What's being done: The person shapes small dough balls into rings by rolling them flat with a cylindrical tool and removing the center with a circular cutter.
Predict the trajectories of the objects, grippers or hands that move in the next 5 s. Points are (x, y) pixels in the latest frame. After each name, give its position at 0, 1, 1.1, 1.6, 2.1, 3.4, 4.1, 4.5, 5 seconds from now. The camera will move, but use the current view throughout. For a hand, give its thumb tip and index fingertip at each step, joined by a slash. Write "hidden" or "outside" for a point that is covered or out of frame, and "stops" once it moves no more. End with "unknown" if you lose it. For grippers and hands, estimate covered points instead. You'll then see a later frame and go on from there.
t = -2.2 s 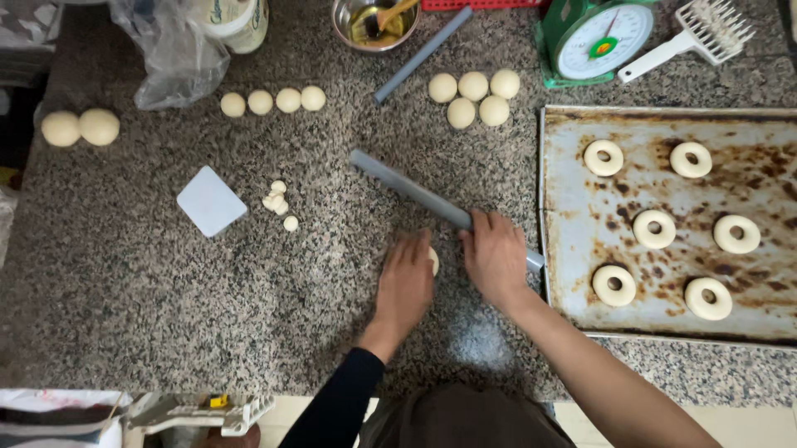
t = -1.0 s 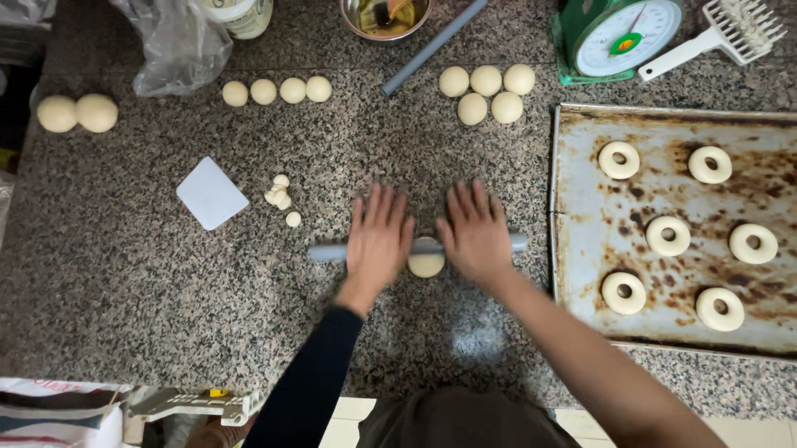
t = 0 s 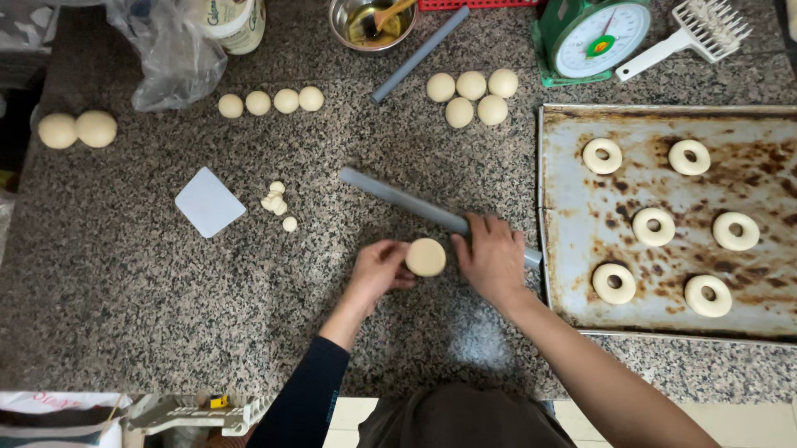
thick gray plastic pipe: (441, 217) (423, 272) (422, 263) (423, 268) (425, 270) (386, 235) (395, 225) (400, 222) (404, 221)
left hand: (407, 248)/(410, 248) (414, 285)/(404, 251) (415, 267)/(405, 236) (415, 271)/(408, 240) (415, 286)/(405, 253) (319, 195)/(356, 226) (406, 178)/(395, 224) (411, 182)/(402, 227) (419, 176)/(409, 218)
right hand: (461, 239)/(469, 217) (445, 263)/(445, 233) (446, 257)/(449, 227) (451, 258)/(456, 230) (446, 258)/(450, 228) (323, 239)/(351, 247) (349, 223)/(370, 235) (353, 227)/(379, 244) (360, 221)/(371, 218)

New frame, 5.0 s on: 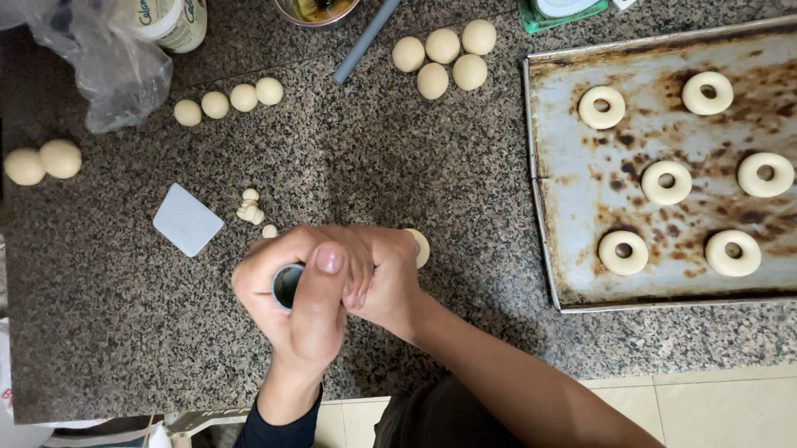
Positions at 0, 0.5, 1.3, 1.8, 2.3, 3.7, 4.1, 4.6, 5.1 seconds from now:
thick gray plastic pipe: (352, 268) (351, 268) (361, 265) (453, 204) (412, 188) (425, 179) stops
pale dough piece: (415, 249) (415, 249) (415, 249) (415, 249) (406, 247) (409, 251) (410, 263) (525, 241) (742, 170)
left hand: (333, 246)/(341, 285) (326, 260)/(356, 287) (349, 242)/(372, 277) (407, 253)/(364, 214) (401, 256)/(403, 250) (400, 258)/(396, 245) (405, 272)/(402, 256) (513, 241)/(511, 225) (731, 164)/(707, 146)
right hand: (310, 267)/(325, 257) (323, 272)/(359, 278) (338, 262)/(354, 262) (399, 217)/(397, 219) (423, 200)/(431, 180) (415, 257)/(419, 243) (419, 273)/(413, 259) (539, 235)/(534, 211) (759, 164)/(749, 147)

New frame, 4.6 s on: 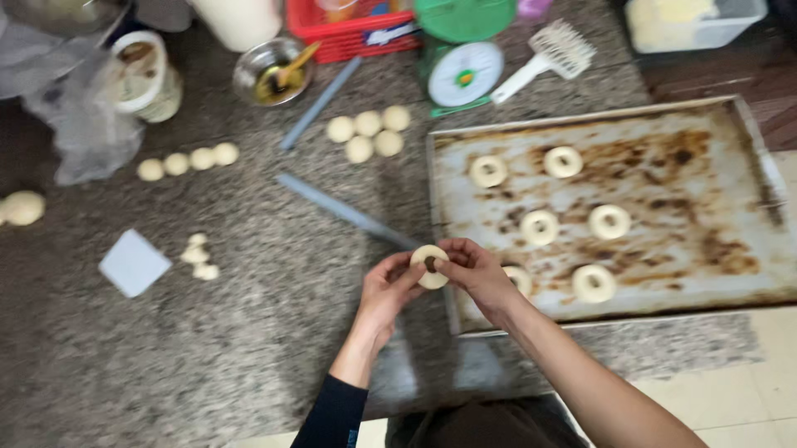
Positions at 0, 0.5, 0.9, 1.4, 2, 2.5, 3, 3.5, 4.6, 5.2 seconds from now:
pale dough piece: (430, 266) (576, 226) (599, 184) (612, 161) (619, 157) stops
white plastic dough scraper: (133, 263) (133, 263) (133, 263) (133, 263) (133, 263) (133, 263) (174, 241) (259, 190) (136, 258) (138, 257)
small pale dough ball: (202, 158) (202, 158) (202, 158) (202, 158) (202, 158) (202, 158) (202, 158) (207, 150) (220, 181) (220, 181)
pale dough piece: (225, 153) (225, 153) (225, 153) (225, 153) (225, 153) (225, 153) (225, 153) hidden (292, 226) (269, 254)
left hand: (419, 264)/(420, 254) (577, 217)/(563, 206) (598, 172)/(588, 171) (616, 188)/(614, 162) (516, 214)/(503, 189) (190, 264)/(154, 268) (175, 231)/(148, 239) (245, 187)/(239, 190) (150, 250)/(138, 241) (248, 228)/(271, 237)
right hand: (440, 260)/(439, 245) (596, 218)/(590, 208) (618, 171)/(609, 164) (642, 182)/(633, 160) (576, 175)/(575, 158) (292, 213)/(290, 192) (224, 188)/(227, 171) (214, 167)/(203, 136) (271, 235)/(284, 224) (292, 217)/(287, 238)

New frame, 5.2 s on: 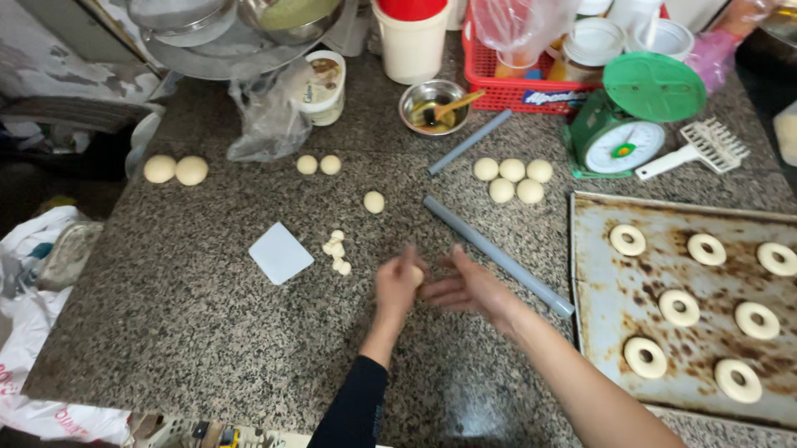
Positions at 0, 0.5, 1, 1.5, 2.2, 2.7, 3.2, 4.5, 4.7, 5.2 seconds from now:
thick gray plastic pipe: (498, 255) (497, 265) (502, 274) (501, 274) (508, 262) (508, 249) (491, 253) (493, 272) (493, 276) (470, 308)
pale dough piece: (416, 275) (424, 288) (433, 285) (434, 286) (461, 303) hidden hidden (465, 310) (462, 318) (470, 302)
left hand: (409, 247)/(421, 260) (419, 250)/(430, 270) (418, 257)/(444, 269) (422, 259)/(444, 272) (474, 311)/(462, 284) (490, 266)/(469, 241) (483, 270)/(469, 244) (463, 309)/(460, 281) (468, 323)/(460, 312) (453, 314)/(446, 286)
right hand: (461, 248)/(439, 264) (489, 274)/(504, 247) (490, 280)/(501, 250) (491, 284)/(502, 254) (503, 272)/(515, 262) (507, 272)/(518, 254) (498, 266)/(508, 262) (504, 292)/(513, 276) (502, 294)/(509, 277) (491, 318)/(490, 299)

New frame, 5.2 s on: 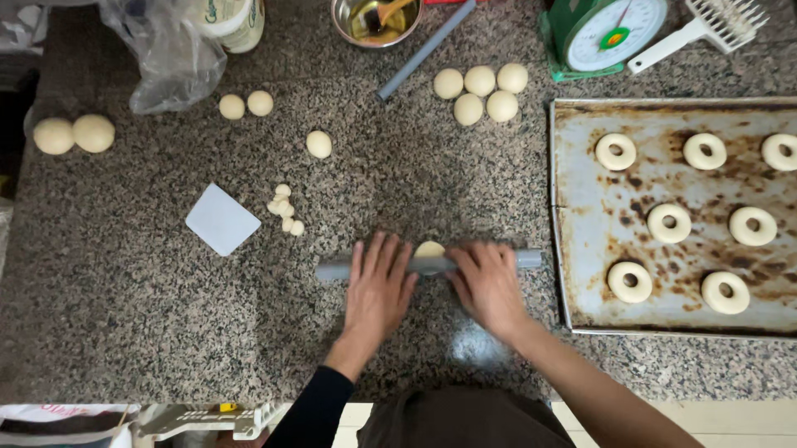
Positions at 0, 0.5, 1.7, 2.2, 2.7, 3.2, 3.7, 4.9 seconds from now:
thick gray plastic pipe: (430, 265) (427, 240) (439, 243) (424, 241) (449, 255) (458, 224) (430, 281) (433, 277)
pale dough piece: (430, 258) (430, 257) (429, 263) (429, 261) (430, 263) (433, 278) (430, 265) (430, 263)
left hand: (412, 273)/(402, 243) (415, 204)/(402, 175) (403, 264)/(392, 239) (413, 203)/(393, 168) (411, 285)/(410, 251) (440, 272)/(432, 266) (414, 288)/(405, 257) (418, 279)/(409, 248)
right hand: (453, 273)/(452, 251) (445, 204)/(459, 173) (457, 254)/(459, 232) (443, 208)/(455, 173) (477, 269)/(475, 247) (477, 246)/(484, 222) (455, 286)/(457, 256) (458, 269)/(464, 240)

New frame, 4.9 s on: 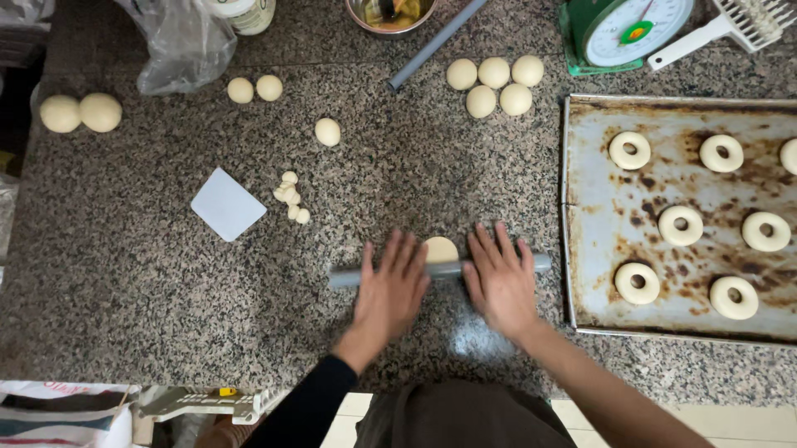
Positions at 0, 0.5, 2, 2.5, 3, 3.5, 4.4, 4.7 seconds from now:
thick gray plastic pipe: (441, 270) (444, 278) (408, 246) (418, 244) (419, 237) (430, 233) (559, 206) (485, 196)
left hand: (425, 272)/(418, 239) (424, 302)/(427, 266) (422, 204)/(409, 253) (433, 205)/(420, 247) (444, 207)/(435, 245) (450, 195)/(447, 239) (419, 238)/(417, 232) (426, 254)/(427, 249)
right hand: (467, 263)/(474, 234) (468, 289)/(478, 254) (361, 236)/(388, 254) (370, 235)/(386, 240) (380, 239)/(409, 251) (385, 233)/(410, 253) (530, 184)/(506, 210) (487, 206)/(498, 194)

